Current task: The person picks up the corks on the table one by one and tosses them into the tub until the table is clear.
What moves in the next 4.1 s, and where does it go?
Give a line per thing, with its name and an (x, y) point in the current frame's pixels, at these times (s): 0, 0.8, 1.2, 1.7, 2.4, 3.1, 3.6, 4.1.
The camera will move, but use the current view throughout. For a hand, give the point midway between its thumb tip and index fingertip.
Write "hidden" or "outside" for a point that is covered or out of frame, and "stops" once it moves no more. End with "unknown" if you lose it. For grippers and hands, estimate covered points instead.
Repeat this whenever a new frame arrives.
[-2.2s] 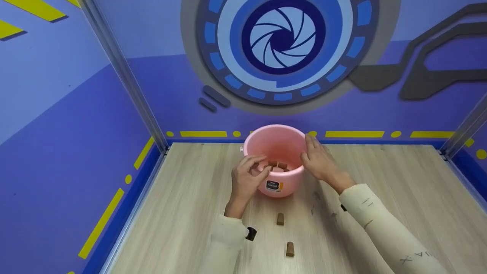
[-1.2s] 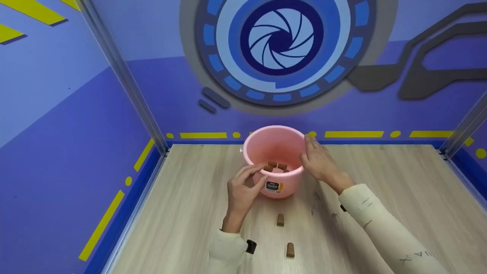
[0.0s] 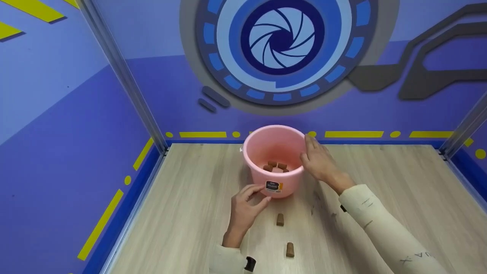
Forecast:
left hand: (270, 195) (277, 207) (280, 211) (284, 217) (284, 219) stops

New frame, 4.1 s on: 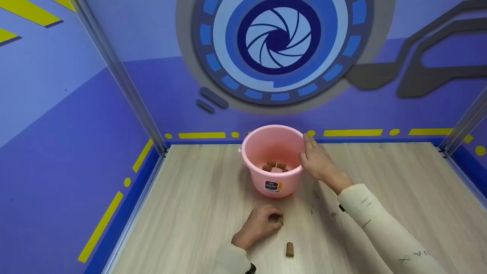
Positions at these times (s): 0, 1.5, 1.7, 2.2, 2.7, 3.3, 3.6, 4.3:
small brown cork: (280, 219) (283, 220) (283, 220) (281, 220) (277, 219) (270, 209) (269, 205) (266, 191)
left hand: (285, 223) (291, 224) (290, 224) (290, 223) (287, 221) (280, 210) (277, 206) (273, 192)

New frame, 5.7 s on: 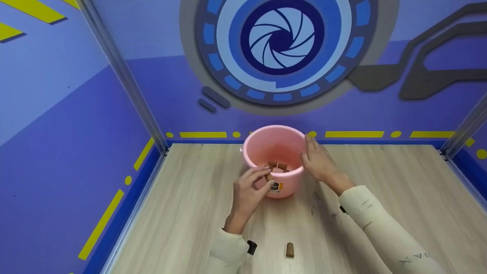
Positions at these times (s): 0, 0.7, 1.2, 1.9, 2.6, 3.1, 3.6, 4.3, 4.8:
small brown cork: (269, 177) (271, 168) (271, 166) hidden hidden hidden hidden hidden hidden
left hand: (275, 178) (276, 170) (277, 166) (277, 165) (278, 167) (276, 172) (275, 182) (280, 201) (285, 214)

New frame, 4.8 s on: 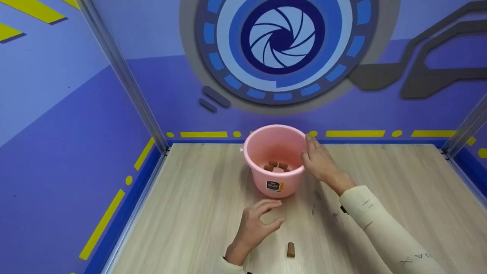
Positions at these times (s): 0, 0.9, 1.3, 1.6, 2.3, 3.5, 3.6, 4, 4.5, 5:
left hand: (285, 214) (292, 231) (294, 237) (295, 241) (296, 248) (296, 252) stops

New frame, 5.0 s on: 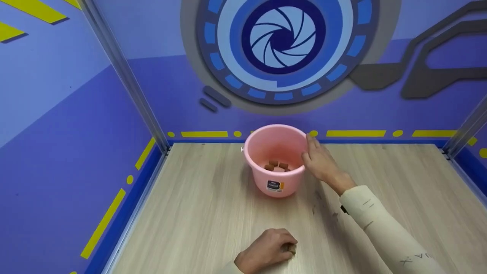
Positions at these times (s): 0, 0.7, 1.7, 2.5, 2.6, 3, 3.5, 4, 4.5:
small brown cork: (292, 248) (290, 242) (282, 222) (277, 201) (277, 198) (276, 185) (274, 174) (275, 166) (274, 164)
left hand: (298, 251) (295, 245) (288, 226) (282, 203) (282, 200) (281, 187) (280, 174) (280, 168) (278, 166)

